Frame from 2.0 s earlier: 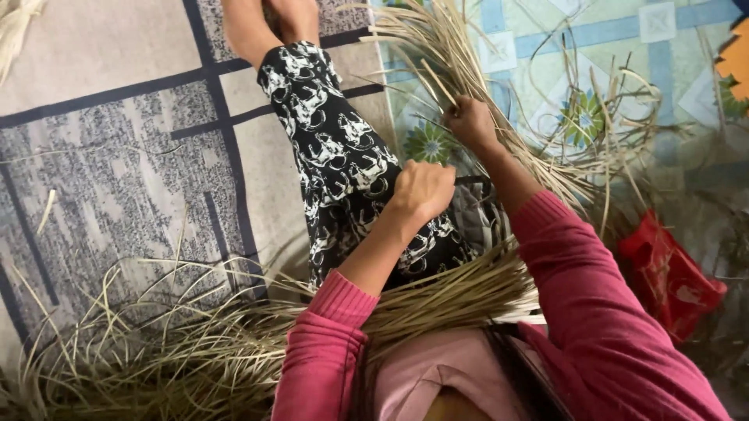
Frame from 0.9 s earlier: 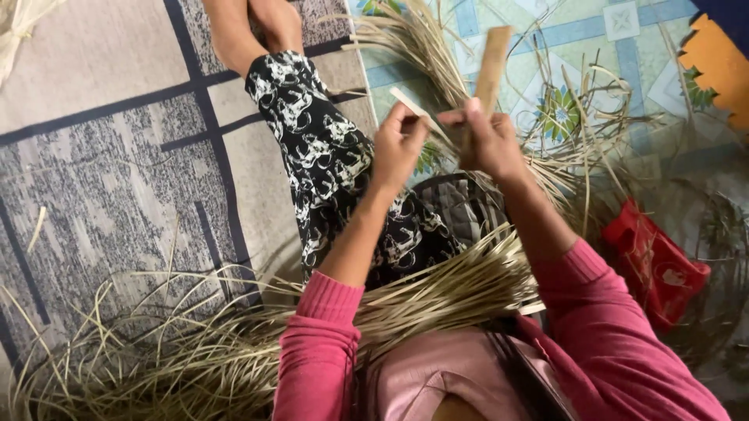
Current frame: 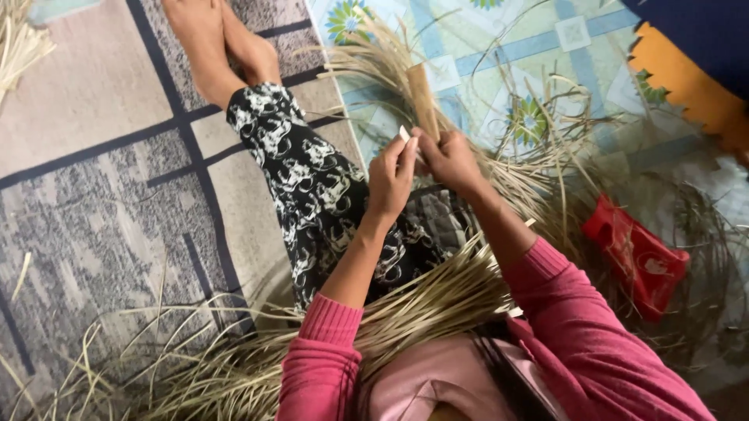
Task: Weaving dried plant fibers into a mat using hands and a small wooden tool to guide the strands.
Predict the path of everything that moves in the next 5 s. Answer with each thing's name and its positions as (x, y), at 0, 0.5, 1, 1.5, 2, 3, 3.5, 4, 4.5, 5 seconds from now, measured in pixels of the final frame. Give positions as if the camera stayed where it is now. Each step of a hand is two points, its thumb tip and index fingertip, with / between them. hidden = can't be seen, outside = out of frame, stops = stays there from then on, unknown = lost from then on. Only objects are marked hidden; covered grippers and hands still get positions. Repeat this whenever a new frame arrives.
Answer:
flat wooden stick tool: (425, 111) (486, 104) (463, 119) (466, 119) (474, 118) (474, 93) (538, 102) (507, 114) (525, 141) (547, 136)
long pale dried fiber strip: (413, 145) (411, 149) (414, 135) (408, 129) (463, 130) (421, 125) (324, 97) (436, 120) (425, 102) (487, 151)
left hand: (414, 143)/(420, 144) (364, 139)/(379, 134) (365, 137)/(379, 125) (343, 133)/(353, 119) (418, 162)/(415, 145) (440, 152)/(415, 117) (55, 34)/(66, 39) (408, 123)/(416, 110) (383, 84)/(386, 77) (156, 87)/(142, 65)
right hand: (411, 134)/(419, 163) (470, 123)/(463, 138) (448, 131)/(435, 146) (457, 129)/(456, 148) (470, 126)/(458, 151) (449, 132)/(440, 145) (527, 111)/(521, 132) (494, 117)/(490, 142) (524, 148)/(515, 159) (537, 151)/(536, 160)

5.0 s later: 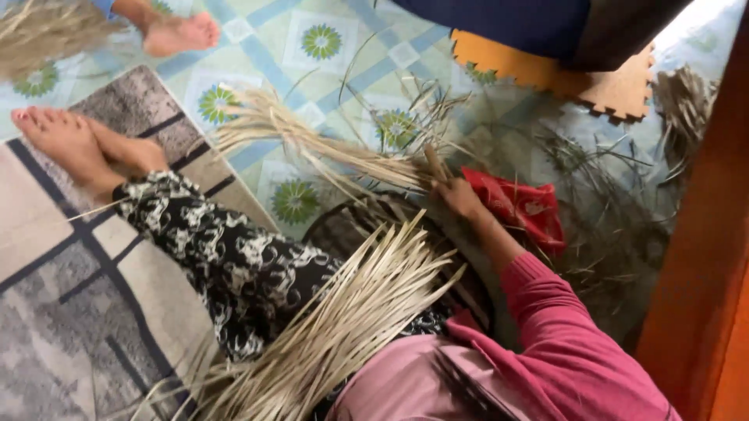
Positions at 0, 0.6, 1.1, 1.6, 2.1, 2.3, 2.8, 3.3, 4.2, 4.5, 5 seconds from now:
flat wooden stick tool: (438, 172) (355, 165) (329, 197) (362, 175) (298, 216) (315, 198) (304, 203) (317, 209) (314, 288) (322, 188) (316, 240)
long pale dried fiber strip: (380, 201) (278, 251) (297, 237) (284, 232) (310, 243) (325, 243) (325, 251) (320, 254) (300, 280) (312, 266) (298, 258)
left hand: (49, 239)/(29, 225) (256, 275)/(280, 269) (304, 243)/(293, 238) (292, 231)/(289, 235) (310, 238)/(307, 239) (326, 248)/(324, 248) (326, 259)/(328, 259) (314, 262)/(314, 263) (296, 276)/(307, 282) (309, 282)/(320, 290) (298, 273)/(301, 268)
right hand: (433, 186)/(439, 193) (361, 163)/(334, 172) (302, 222)/(313, 239) (333, 194)/(323, 191) (300, 230)/(317, 224) (309, 216)/(330, 217) (298, 220)/(323, 225) (310, 222)/(326, 227) (300, 287)/(305, 273) (304, 191)/(321, 184) (296, 259)/(290, 227)

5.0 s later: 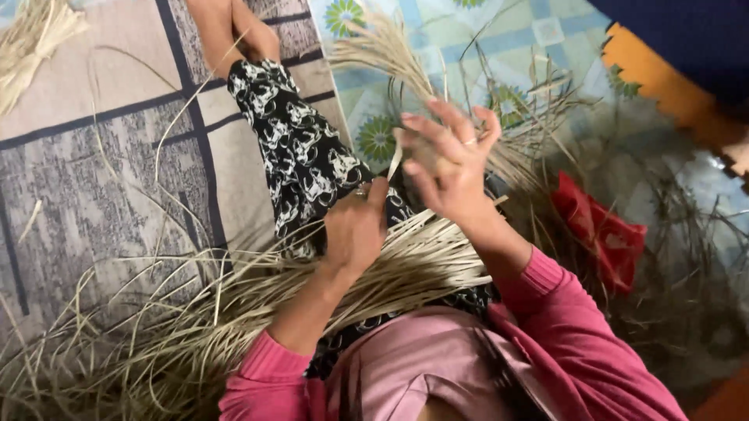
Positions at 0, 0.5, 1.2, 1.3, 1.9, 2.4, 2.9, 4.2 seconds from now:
flat wooden stick tool: (424, 154) (386, 172) (427, 121) (441, 123) (395, 151) (403, 175) (666, 53) (368, 170)
long pale dried fiber strip: (390, 175) (388, 201) (382, 190) (376, 185) (396, 202) (372, 222) (401, 157) (376, 206)
left hand: (377, 195)/(381, 191) (389, 201)/(383, 200) (378, 200)/(377, 200) (369, 196)/(368, 200) (397, 211)/(396, 214) (377, 243)/(394, 233) (307, 215)/(300, 196) (378, 211)/(379, 214)
right hand: (403, 165)/(400, 137) (370, 180)/(381, 172) (408, 132)/(414, 136) (415, 133)/(408, 127) (386, 161)/(405, 171) (393, 165)/(400, 211) (669, 45)/(623, 74) (359, 184)/(383, 189)

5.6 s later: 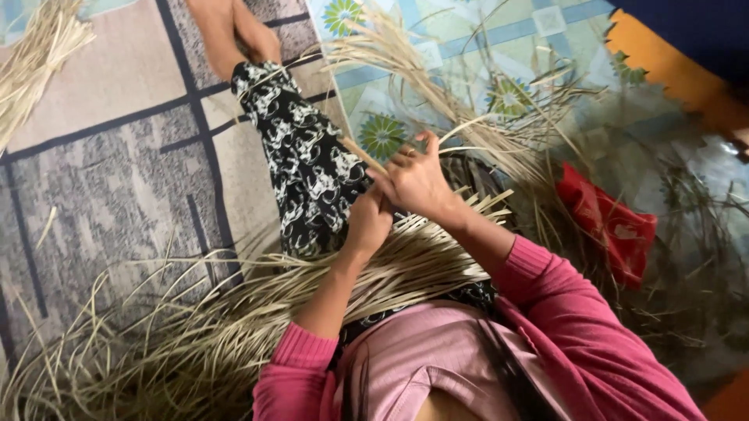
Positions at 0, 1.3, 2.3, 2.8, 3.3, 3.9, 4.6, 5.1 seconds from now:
flat wooden stick tool: (366, 159) (367, 166) (375, 154) (460, 87) (358, 147) (421, 99) (378, 153) (422, 104)
long pale dried fiber strip: (389, 187) (388, 193) (395, 197) (408, 174) (376, 183) (422, 191) (389, 190) (393, 182)
left hand: (386, 197)/(396, 197) (393, 206)/(400, 205) (394, 209)/(403, 209) (388, 193)/(373, 181) (383, 184)/(375, 187) (411, 227)/(414, 233) (395, 205)/(397, 201) (379, 211)/(380, 214)
right hand: (364, 171)/(388, 176) (361, 178)/(389, 186) (364, 165)/(385, 158) (448, 91)/(436, 113) (359, 162)/(377, 167) (413, 111)/(420, 97) (369, 169)/(400, 181) (425, 129)/(416, 136)

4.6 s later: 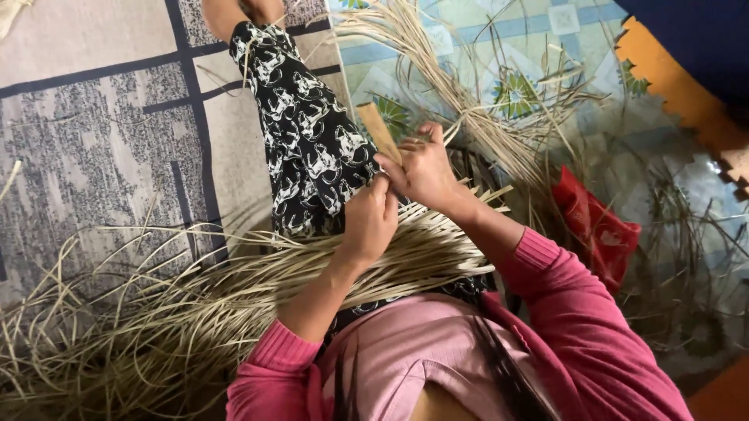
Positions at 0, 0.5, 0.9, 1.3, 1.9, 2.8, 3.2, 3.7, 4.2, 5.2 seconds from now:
flat wooden stick tool: (383, 138) (433, 91) (365, 147) (467, 68) (418, 93) (416, 203) (512, 61) (472, 100) (381, 150) (350, 155)
long pale dried fiber strip: (390, 178) (395, 170) (378, 190) (418, 186) (413, 184) (411, 226) (443, 196) (409, 170) (391, 193) (348, 188)
left hand: (395, 194)/(397, 190) (378, 199)/(379, 203) (382, 203)/(387, 195) (384, 242)/(386, 251) (403, 222)/(405, 228) (404, 213)/(406, 222) (418, 236)/(423, 250) (391, 186)/(390, 191) (391, 202)/(389, 212) (353, 209)/(347, 196)
right hand: (372, 154)/(403, 170) (433, 117)/(422, 124) (364, 167)/(385, 174) (452, 80)/(469, 103) (401, 100)/(423, 118) (404, 210)/(401, 210) (493, 72)/(488, 97) (451, 121)/(448, 140) (374, 169)/(399, 189) (340, 173)/(358, 178)

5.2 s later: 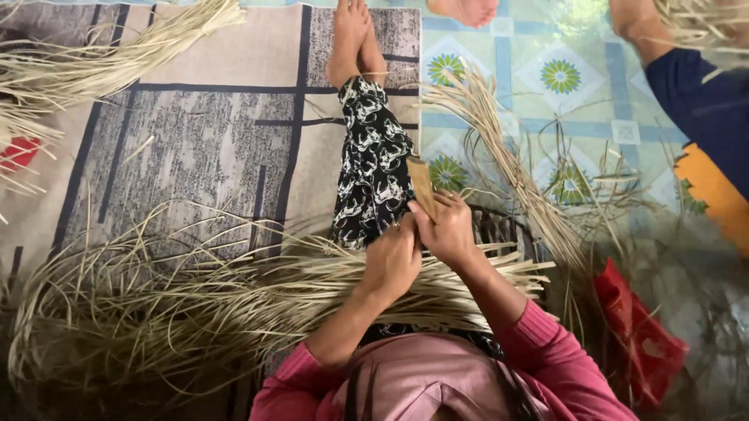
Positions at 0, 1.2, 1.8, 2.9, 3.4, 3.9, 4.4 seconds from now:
flat wooden stick tool: (424, 193) (444, 180) (539, 128) (460, 163) (450, 167) (483, 159) (448, 177)
long pale dried fiber strip: (415, 220) (439, 212) (457, 199) (458, 213) (451, 213) (462, 215) (449, 228)
left hand: (416, 238)/(414, 226) (440, 225)/(439, 222) (435, 220)/(435, 226) (445, 218)/(444, 223) (443, 224)/(447, 220) (448, 223)/(446, 230) (447, 234)/(444, 241)
right hand: (412, 205)/(424, 214) (428, 194)/(445, 201) (519, 150)/(523, 158) (461, 183)/(458, 198) (441, 179)/(458, 199) (474, 182)/(479, 183) (437, 182)/(458, 203)

